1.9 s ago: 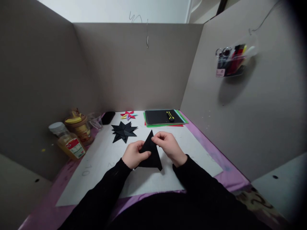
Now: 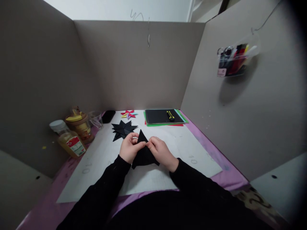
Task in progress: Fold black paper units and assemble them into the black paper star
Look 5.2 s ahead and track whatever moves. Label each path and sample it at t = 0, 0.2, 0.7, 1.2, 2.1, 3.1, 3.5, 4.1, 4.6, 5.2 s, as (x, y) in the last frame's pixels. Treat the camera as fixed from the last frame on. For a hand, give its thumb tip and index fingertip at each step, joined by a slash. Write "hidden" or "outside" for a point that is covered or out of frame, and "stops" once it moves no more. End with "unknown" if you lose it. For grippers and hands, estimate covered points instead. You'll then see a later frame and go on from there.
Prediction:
black folded paper triangle: (144, 153) (140, 148) (140, 141) (149, 151) (146, 147) (147, 151) (147, 152) (144, 153) (151, 150) (146, 145)
left hand: (146, 142)/(139, 138) (142, 137)/(133, 134) (137, 136)/(129, 132) (150, 149)/(146, 145) (148, 147)/(142, 146) (148, 151)/(146, 152) (146, 152)/(147, 152) (147, 152)/(148, 152) (146, 152)/(145, 145) (145, 146)/(146, 144)
right hand: (148, 143)/(150, 148) (147, 144)/(149, 149) (153, 139)/(152, 140) (152, 144)/(153, 148) (153, 145)/(152, 147) (149, 151)/(149, 153) (149, 152)/(148, 155) (148, 153)/(147, 156) (147, 150)/(145, 149) (149, 146)/(145, 144)

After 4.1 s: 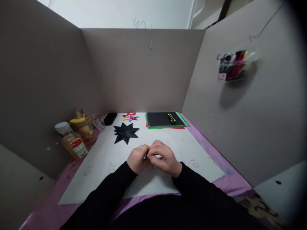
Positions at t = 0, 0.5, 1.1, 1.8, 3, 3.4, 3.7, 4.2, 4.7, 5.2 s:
black folded paper triangle: (146, 155) (153, 152) (149, 147) (149, 140) (148, 130) (148, 133) (150, 135) (151, 135) (151, 138) (148, 156)
left hand: (149, 155)/(150, 155) (148, 154)/(147, 148) (147, 148)/(148, 147) (144, 159)/(149, 158) (146, 142)/(139, 137) (149, 145)/(147, 141) (152, 147)/(149, 145) (154, 151)/(148, 151) (149, 148)/(150, 142) (145, 141)/(143, 145)
right hand: (151, 155)/(150, 159) (149, 152)/(147, 151) (151, 149)/(148, 147) (153, 160)/(149, 155) (151, 143)/(151, 136) (151, 144)/(151, 141) (151, 143)/(152, 144) (151, 143)/(152, 145) (153, 139)/(155, 138) (151, 144)/(152, 148)

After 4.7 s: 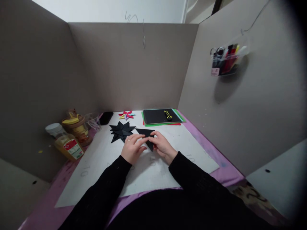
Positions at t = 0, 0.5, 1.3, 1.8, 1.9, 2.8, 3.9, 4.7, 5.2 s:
black folded paper triangle: (148, 135) (145, 154) (145, 153) (127, 136) (135, 141) (159, 114) (145, 150) (150, 165) (134, 140)
left hand: (146, 145)/(147, 140) (141, 139)/(140, 143) (148, 148)/(146, 151) (131, 134)/(130, 135) (137, 139)/(135, 142) (146, 146)/(146, 143) (140, 148)/(139, 146) (141, 157)/(145, 156) (141, 143)/(137, 141)
right hand: (149, 136)/(152, 135) (148, 142)/(149, 145) (147, 143)/(151, 146) (150, 140)/(152, 144) (151, 137)/(150, 138) (163, 127)/(168, 129) (151, 149)/(148, 147) (154, 153)/(149, 149) (148, 150)/(145, 144)

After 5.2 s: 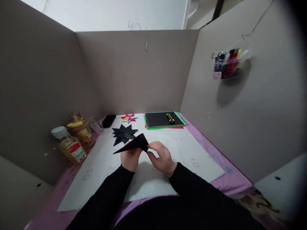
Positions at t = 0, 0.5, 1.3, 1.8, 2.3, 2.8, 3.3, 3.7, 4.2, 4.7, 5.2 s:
black folded paper triangle: (136, 143) (129, 137) (148, 138) (145, 141) (131, 135) (128, 136) (129, 136) (128, 138) (129, 136) (142, 137) (142, 138)
right hand: (150, 154)/(148, 148) (150, 148)/(150, 149) (152, 143)/(156, 133) (151, 143)/(155, 150) (145, 154)/(147, 157) (148, 149)/(148, 150) (149, 150)/(150, 152) (149, 150)/(149, 152) (148, 150)/(149, 154) (151, 145)/(153, 147) (151, 144)/(154, 148)

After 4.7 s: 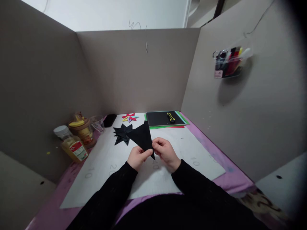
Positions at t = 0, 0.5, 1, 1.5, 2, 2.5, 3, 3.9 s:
black folded paper triangle: (143, 136) (143, 137) (146, 132) (146, 132) (153, 136) (148, 133) (152, 129) (149, 136)
left hand: (153, 150)/(149, 154) (154, 153)/(152, 156) (153, 148)/(152, 150) (151, 147)/(150, 151) (154, 151)/(153, 155) (150, 148)/(150, 152) (152, 148)/(150, 155) (145, 146)/(143, 138)

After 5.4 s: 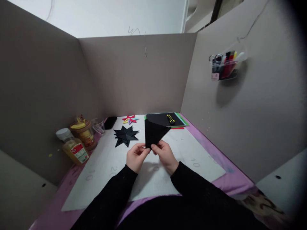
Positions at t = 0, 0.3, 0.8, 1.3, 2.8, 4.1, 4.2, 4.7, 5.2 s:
black folded paper triangle: (154, 132) (153, 135) (150, 137) (150, 140) (143, 143) (150, 140) (151, 140) (151, 140) (154, 142)
left hand: (150, 150)/(146, 146) (150, 150)/(149, 153) (147, 149)/(146, 152) (147, 149)/(143, 154) (145, 147)/(145, 149) (147, 148)/(143, 152) (147, 148)/(143, 153) (147, 149)/(143, 154) (149, 151)/(145, 156)
right hand: (152, 145)/(152, 146) (151, 146)/(154, 150) (150, 148)/(153, 152) (149, 151)/(151, 154) (146, 161)/(149, 161) (148, 151)/(151, 153) (149, 149)/(152, 152) (148, 150)/(150, 149) (151, 145)/(152, 143)

